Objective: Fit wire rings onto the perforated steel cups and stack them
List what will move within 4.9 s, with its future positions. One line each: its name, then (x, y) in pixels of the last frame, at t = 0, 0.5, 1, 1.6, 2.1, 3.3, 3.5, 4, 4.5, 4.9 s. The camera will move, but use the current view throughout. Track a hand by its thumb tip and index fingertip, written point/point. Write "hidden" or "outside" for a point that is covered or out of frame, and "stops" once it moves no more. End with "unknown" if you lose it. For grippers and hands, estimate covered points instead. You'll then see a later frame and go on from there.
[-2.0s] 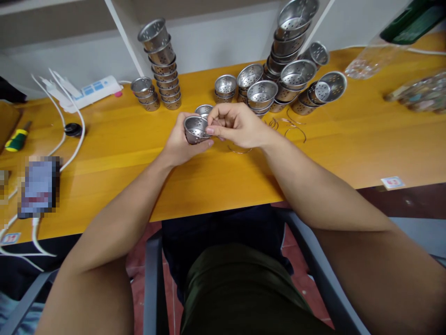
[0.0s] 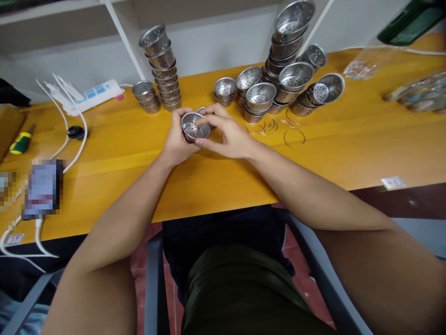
perforated steel cup: (194, 127) (225, 66) (224, 81) stops
perforated steel cup: (202, 112) (202, 112) (202, 112) (201, 133) (199, 126) (197, 128) (197, 129) (199, 130) stops
thin wire ring: (239, 153) (239, 153) (239, 153) (236, 152) (234, 151) (208, 119) (208, 120) (207, 122) (205, 129) (204, 131)
left hand: (206, 150)/(190, 113) (209, 142)/(195, 113) (210, 146)/(199, 125) (207, 147)/(198, 122) (214, 146)/(194, 108) (211, 147)/(194, 117) (214, 148)/(195, 118) (216, 145)/(198, 119) (212, 150)/(201, 124) (213, 149)/(201, 124)
right hand: (193, 146)/(189, 127) (222, 83)/(222, 54) (221, 91)/(225, 67) (242, 152)/(244, 152) (241, 160)/(240, 160) (203, 124)/(200, 124) (202, 124)/(199, 124) (199, 126)/(199, 122) (205, 139)/(210, 130) (200, 143)/(208, 133)

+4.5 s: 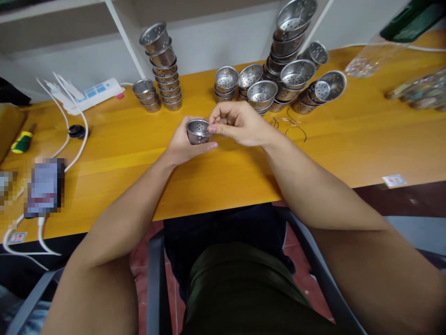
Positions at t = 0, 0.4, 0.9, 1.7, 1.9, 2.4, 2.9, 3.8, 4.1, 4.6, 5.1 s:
perforated steel cup: (199, 131) (198, 131) (194, 126) (230, 67) (228, 63) (224, 71) hidden hidden (229, 69) stops
perforated steel cup: (154, 37) (154, 37) (154, 37) (154, 37) (154, 37) (154, 37) (154, 37) (158, 9) (191, 113) (212, 119) (208, 124)
perforated steel cup: (161, 55) (161, 55) (161, 55) (161, 55) (161, 55) (161, 55) (161, 55) (161, 33) (190, 129) (187, 120) (185, 116)
left hand: (213, 148)/(202, 123) (214, 148)/(202, 123) (209, 140)/(193, 115) (211, 144)/(193, 109) (206, 140)/(192, 112) (204, 140)/(194, 115) (202, 139)/(193, 115) (200, 130)/(177, 100) (208, 137)/(187, 102) (204, 131)/(183, 104) (200, 128)/(179, 100)
right hand: (206, 138)/(211, 128) (201, 142)/(209, 132) (201, 129)/(201, 122) (221, 94)/(222, 51) (229, 83)/(228, 46) (223, 94)/(218, 56) unknown

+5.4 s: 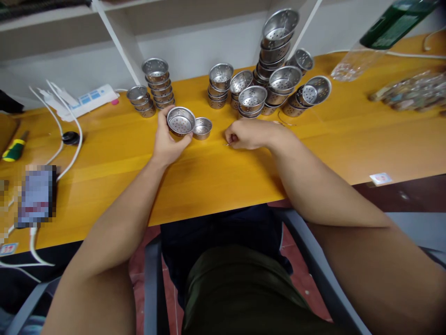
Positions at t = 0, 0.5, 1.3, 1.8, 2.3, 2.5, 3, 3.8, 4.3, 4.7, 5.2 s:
perforated steel cup: (202, 128) (202, 128) (202, 128) (202, 128) (202, 128) (202, 128) (202, 128) (202, 128) (182, 123) (186, 124) (186, 123)
perforated steel cup: (180, 122) (183, 121) (198, 134) (198, 136) (193, 135) (193, 135) (189, 130) (224, 97) (210, 121) stops
thin wire ring: (229, 140) (222, 111) (202, 124) (202, 127) (203, 131) (203, 132) (199, 125) hidden hidden hidden hidden
left hand: (195, 134)/(174, 106) (197, 136)/(177, 107) (212, 153)/(196, 119) (212, 156)/(200, 122) (212, 156)/(199, 122) (212, 151)/(198, 122) (208, 146)/(189, 116) (205, 151)/(192, 135) (194, 135)/(171, 108) (197, 138)/(175, 107) (199, 140)/(175, 108)
right hand: (233, 145)/(231, 146) (212, 109)/(215, 111) (194, 125)/(198, 123) (193, 127)/(197, 123) (203, 149)/(207, 136) (201, 147)/(207, 135) (198, 141)/(197, 124) (212, 119)/(218, 79) (206, 130)/(210, 114) (233, 148)/(230, 149) (225, 153)/(227, 152)

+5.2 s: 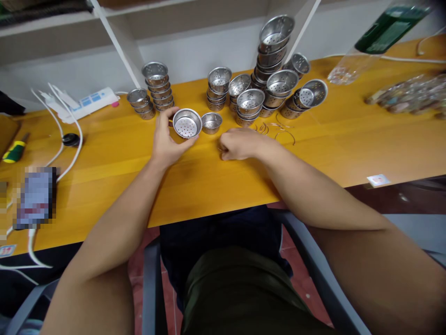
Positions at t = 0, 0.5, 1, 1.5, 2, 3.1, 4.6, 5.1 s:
perforated steel cup: (187, 125) (180, 129) (194, 135) (197, 137) (194, 138) (189, 130) (212, 118) (211, 116)
thin wire ring: (221, 149) (218, 119) (205, 125) (204, 128) (204, 134) (191, 126) hidden hidden
left hand: (199, 142)/(176, 110) (197, 145)/(176, 118) (208, 153)/(193, 127) (212, 154)/(194, 129) (208, 158)/(197, 130) (205, 150)/(185, 118) (201, 145)/(183, 114) (172, 113)/(146, 82)
right hand: (225, 154)/(227, 153) (206, 129)/(213, 122) (196, 129)/(202, 129) (196, 128)/(195, 126) (200, 145)/(206, 138) (190, 145)/(187, 133) (205, 126)/(210, 106) (202, 125)/(209, 107)

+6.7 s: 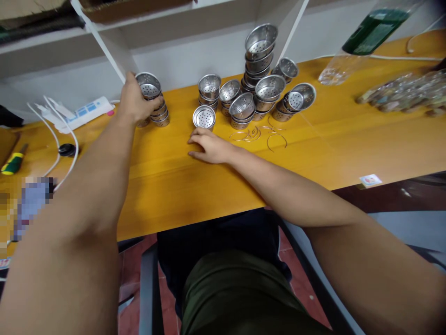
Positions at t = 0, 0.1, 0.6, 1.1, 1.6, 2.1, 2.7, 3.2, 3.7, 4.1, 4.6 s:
perforated steel cup: (148, 86) (146, 85) (150, 87) (167, 103) (158, 99) (135, 123) (147, 131) (163, 138) (190, 141) (191, 141) (194, 139)
perforated steel cup: hidden hidden hidden (176, 110) (168, 108) (146, 127) (154, 139) (164, 149) (181, 148) (181, 147) (177, 140)
perforated steel cup: hidden hidden hidden (182, 119) (177, 118) (155, 136) (159, 148) (168, 150) (176, 151) (175, 151) (167, 148)
short stack of steel cups: (160, 115) (160, 115) (161, 118) (192, 134) (186, 137) (182, 134) (166, 121) stops
left hand: (171, 111)/(139, 82) (171, 108)/(139, 80) (171, 111)/(143, 83) (186, 118)/(170, 99) (177, 108)/(155, 97) (156, 138)/(134, 118) (166, 145)/(144, 126) (178, 155)/(156, 128) (192, 163)/(180, 138) (193, 163)/(183, 143) (191, 157)/(178, 136)
right hand: (190, 154)/(185, 147) (190, 153)/(187, 147) (190, 152)/(187, 143) (179, 150)/(182, 120) (176, 152)/(181, 125) (183, 150)/(187, 122) (183, 153)/(182, 144) (180, 149)/(178, 129) (179, 156)/(181, 134) (180, 160)/(179, 131) (184, 155)/(186, 133)

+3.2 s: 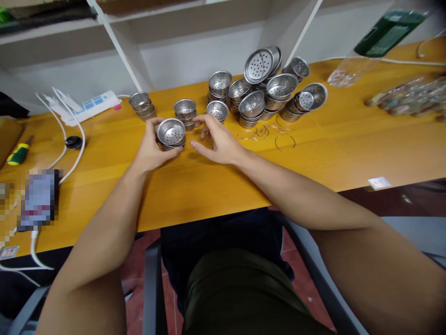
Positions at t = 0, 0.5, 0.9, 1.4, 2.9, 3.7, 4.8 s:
perforated steel cup: (171, 133) (197, 138) (198, 138) (202, 135) (207, 141) stops
perforated steel cup: (171, 144) (188, 145) (188, 143) (184, 136) (173, 131) (168, 129) (162, 127)
perforated steel cup: (175, 146) (183, 147) (182, 148) (175, 143) (167, 141) (177, 148) (177, 148)
left hand: (186, 151)/(164, 123) (198, 160)/(187, 134) (200, 160)/(190, 140) (198, 153)/(185, 132) (184, 146)/(168, 127) (182, 143)/(164, 121) (178, 137)/(157, 115)
right hand: (188, 145)/(187, 125) (187, 152)/(189, 130) (188, 156)/(187, 127) (193, 150)/(194, 129) (214, 122)/(213, 115) (214, 117)/(214, 115) (253, 138)/(249, 139)

